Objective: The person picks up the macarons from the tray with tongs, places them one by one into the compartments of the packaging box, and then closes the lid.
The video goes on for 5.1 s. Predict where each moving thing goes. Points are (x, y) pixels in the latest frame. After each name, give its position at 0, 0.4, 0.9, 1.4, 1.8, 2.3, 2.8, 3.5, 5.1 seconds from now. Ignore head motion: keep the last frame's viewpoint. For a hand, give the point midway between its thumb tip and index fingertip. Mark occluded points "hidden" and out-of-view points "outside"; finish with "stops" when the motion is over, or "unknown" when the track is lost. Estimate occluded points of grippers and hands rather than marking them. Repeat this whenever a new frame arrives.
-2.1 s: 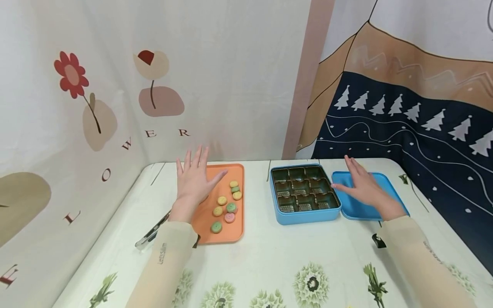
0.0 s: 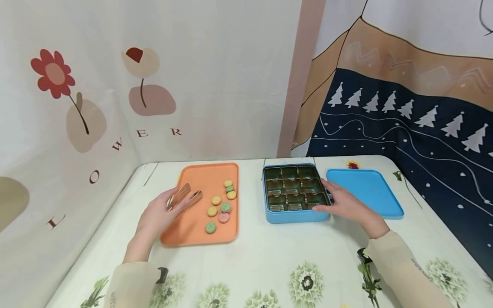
metal tongs: (174, 204) (174, 204) (174, 204) (171, 212) (171, 212) (171, 212) (170, 208) (174, 207) (188, 213)
left hand: (176, 193) (170, 200) (164, 210) (160, 215) (159, 219) (159, 219) (160, 216) (162, 215) (177, 219)

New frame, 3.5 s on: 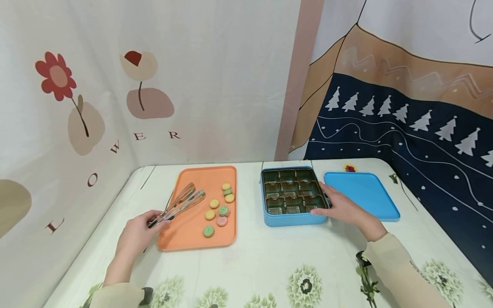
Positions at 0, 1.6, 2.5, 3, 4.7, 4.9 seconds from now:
metal tongs: (175, 209) (188, 214) (195, 219) (197, 219) (201, 211) (203, 210)
green macaron: (223, 210) (223, 210) (223, 210) (224, 211) (226, 202) (229, 201)
left hand: (160, 218) (175, 222) (180, 225) (180, 226) (183, 217) (186, 216)

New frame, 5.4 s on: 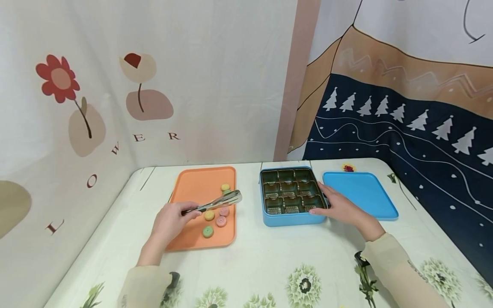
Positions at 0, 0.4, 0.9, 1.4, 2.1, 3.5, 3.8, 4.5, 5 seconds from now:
metal tongs: (210, 205) (219, 202) (229, 200) (239, 200) (248, 202) (224, 202) (216, 206) (196, 216) (190, 225)
green macaron: (236, 197) (244, 194) (254, 194) (262, 195) (272, 198) (274, 211) stops
left hand: (193, 211) (201, 207) (212, 206) (220, 206) (228, 208) (207, 209) (199, 212) (180, 222) (173, 232)

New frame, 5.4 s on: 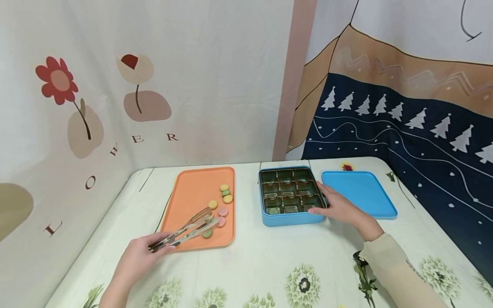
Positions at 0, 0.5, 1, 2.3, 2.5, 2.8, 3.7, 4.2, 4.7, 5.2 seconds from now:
metal tongs: (183, 234) (182, 239) (181, 242) (180, 237) (179, 235) (181, 232) (192, 220) (207, 209) (225, 200) (239, 193)
green macaron: (207, 234) (207, 234) (207, 231) (205, 223) (205, 221) (206, 218) (216, 207) (230, 197) (248, 191) (260, 185)
left hand: (168, 241) (166, 247) (166, 251) (163, 247) (163, 246) (163, 242) (174, 228) (189, 216) (207, 207) (221, 201)

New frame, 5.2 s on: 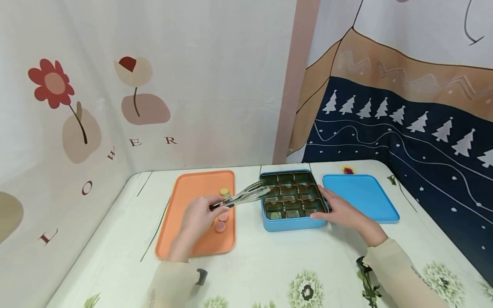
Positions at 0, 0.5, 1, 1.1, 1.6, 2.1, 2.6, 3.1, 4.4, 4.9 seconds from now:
metal tongs: (240, 198) (247, 195) (251, 196) (251, 196) (251, 197) (252, 197) (248, 193) (240, 195) (215, 203) (200, 209)
green macaron: (262, 189) (268, 186) (271, 188) (271, 189) (270, 190) (271, 191) (272, 200) stops
left hand: (222, 206) (230, 204) (234, 202) (234, 202) (234, 203) (235, 203) (231, 200) (224, 201) (198, 211) (184, 218)

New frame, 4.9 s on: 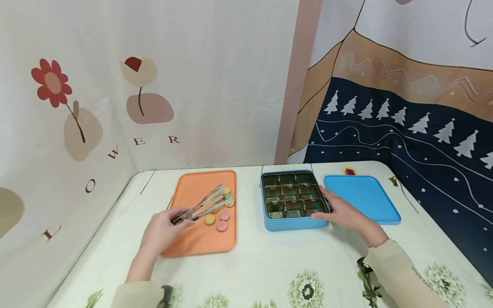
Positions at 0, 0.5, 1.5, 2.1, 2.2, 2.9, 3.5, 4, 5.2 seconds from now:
metal tongs: (203, 208) (193, 216) (185, 228) (184, 229) (184, 228) (186, 224) (191, 221) (197, 217) (223, 202)
yellow macaron: (210, 220) (210, 220) (210, 220) (208, 219) (208, 218) (210, 212) (214, 209) (221, 205) (245, 192)
left hand: (186, 216) (178, 225) (169, 237) (167, 239) (167, 239) (168, 235) (173, 231) (179, 226) (205, 210)

